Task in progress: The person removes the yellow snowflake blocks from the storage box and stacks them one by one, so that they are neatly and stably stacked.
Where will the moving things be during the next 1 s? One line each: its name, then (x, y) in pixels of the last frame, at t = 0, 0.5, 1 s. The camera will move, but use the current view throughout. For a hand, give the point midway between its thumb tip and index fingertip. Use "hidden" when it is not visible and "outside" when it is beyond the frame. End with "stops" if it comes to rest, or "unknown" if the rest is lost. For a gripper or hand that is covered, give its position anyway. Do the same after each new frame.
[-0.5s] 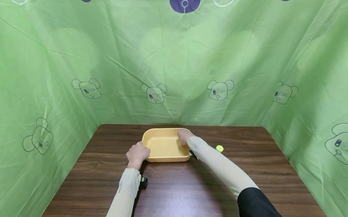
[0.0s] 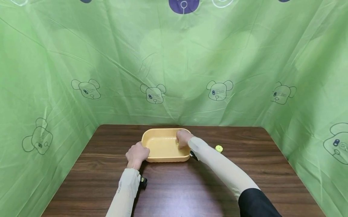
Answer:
yellow snowflake block: (177, 142) (178, 142) (207, 132)
right hand: (179, 146) (178, 142) (206, 130)

